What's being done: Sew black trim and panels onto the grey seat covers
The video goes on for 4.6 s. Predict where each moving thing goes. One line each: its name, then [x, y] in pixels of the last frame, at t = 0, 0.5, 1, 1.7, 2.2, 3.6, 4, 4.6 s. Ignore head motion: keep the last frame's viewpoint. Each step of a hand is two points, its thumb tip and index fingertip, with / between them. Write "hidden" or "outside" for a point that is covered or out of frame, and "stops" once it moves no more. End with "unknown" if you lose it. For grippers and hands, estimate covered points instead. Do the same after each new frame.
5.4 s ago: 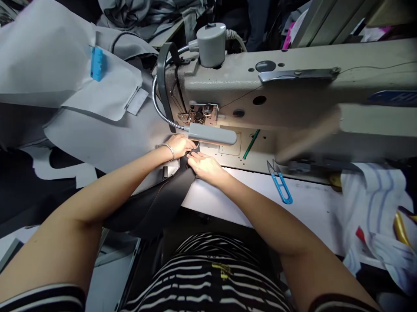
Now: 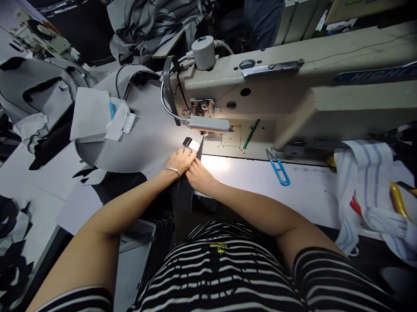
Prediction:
grey seat cover: [137, 132] [141, 139] [138, 141] [137, 137] [136, 134] [140, 129] [138, 122] [143, 116]
black trim strip: [183, 198] [182, 201] [184, 204] [184, 194] [189, 179] hidden hidden hidden
left hand: [189, 156]/[192, 152] [198, 157]/[198, 155] [196, 159]/[197, 156] [198, 151]/[201, 147] [198, 144]/[201, 142] [194, 162]/[199, 163] [197, 151]/[200, 149] [193, 154]/[196, 156]
right hand: [187, 175]/[185, 167] [186, 185]/[185, 182] [187, 184]/[188, 183] [190, 172]/[190, 173] [191, 167]/[187, 161] [192, 178]/[190, 182] [192, 166]/[187, 165] [186, 170]/[187, 164]

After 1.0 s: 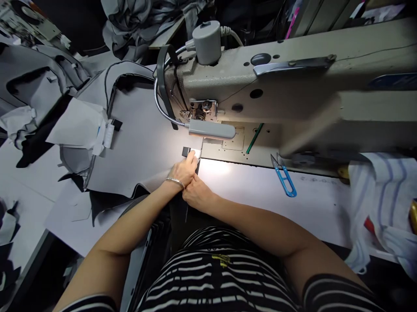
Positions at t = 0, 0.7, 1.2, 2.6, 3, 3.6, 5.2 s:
grey seat cover: [130, 143] [130, 138] [128, 135] [132, 129] [131, 122] [136, 115] [130, 106]
black trim strip: [180, 212] [180, 200] [186, 183] hidden hidden hidden hidden
left hand: [194, 163]/[195, 159] [197, 154]/[200, 149] [197, 146]/[200, 143] [192, 167]/[198, 167] [196, 154]/[198, 152] [191, 158]/[195, 159] [198, 138]/[200, 139]
right hand: [184, 190]/[185, 188] [188, 177]/[187, 177] [189, 171]/[185, 164] [189, 184]/[187, 187] [190, 170]/[185, 169] [183, 175]/[184, 167] [179, 152]/[182, 140]

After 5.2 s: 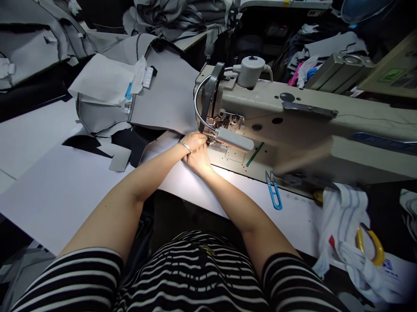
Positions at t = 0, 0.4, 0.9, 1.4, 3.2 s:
grey seat cover: [149, 97] [149, 95] [146, 103] [119, 148] [152, 147]
green pen: [255, 154] [255, 154] [261, 147] [207, 184] [244, 170]
left hand: [204, 143]/[205, 144] [203, 138]/[204, 138] [178, 132]/[185, 128] [114, 186]/[126, 178] [53, 180]/[51, 187]
right hand: [184, 152]/[189, 141] [184, 152]/[188, 139] [256, 155]/[252, 154] [206, 178]/[205, 180] [199, 176]/[200, 166]

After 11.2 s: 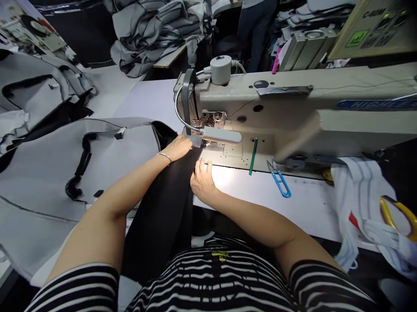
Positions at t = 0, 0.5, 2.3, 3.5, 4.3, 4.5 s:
grey seat cover: [81, 173] [84, 169] [94, 171] hidden [96, 154] [96, 154]
long black fabric panel: [166, 208] [166, 207] [183, 193] hidden hidden [182, 187]
narrow black strap: hidden hidden hidden hidden [396, 172] [356, 168]
left hand: [192, 148]/[188, 148] [193, 148]/[189, 149] [193, 132]/[196, 134] unknown
right hand: [194, 176]/[194, 170] [192, 178]/[193, 175] [203, 164]/[202, 161] [270, 179]/[267, 184] outside/[405, 171] outside/[407, 177]

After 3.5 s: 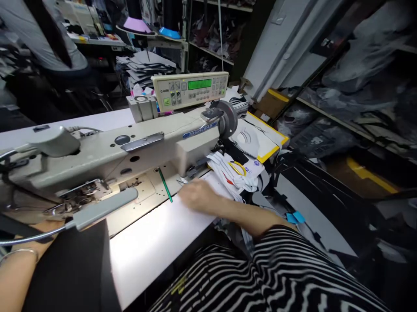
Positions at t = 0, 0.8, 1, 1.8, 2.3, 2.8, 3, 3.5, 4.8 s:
narrow black strap: hidden [224, 147] [212, 156] [107, 273] [107, 247] [102, 248] [100, 245] [88, 206] hidden
right hand: [181, 195]/[182, 199] [231, 147]/[225, 145] [230, 152]/[225, 151] [124, 264]/[125, 269] [108, 250]/[115, 236] [103, 249]/[112, 248] [98, 241]/[105, 242] [100, 269]/[99, 266] [108, 261]/[102, 261]

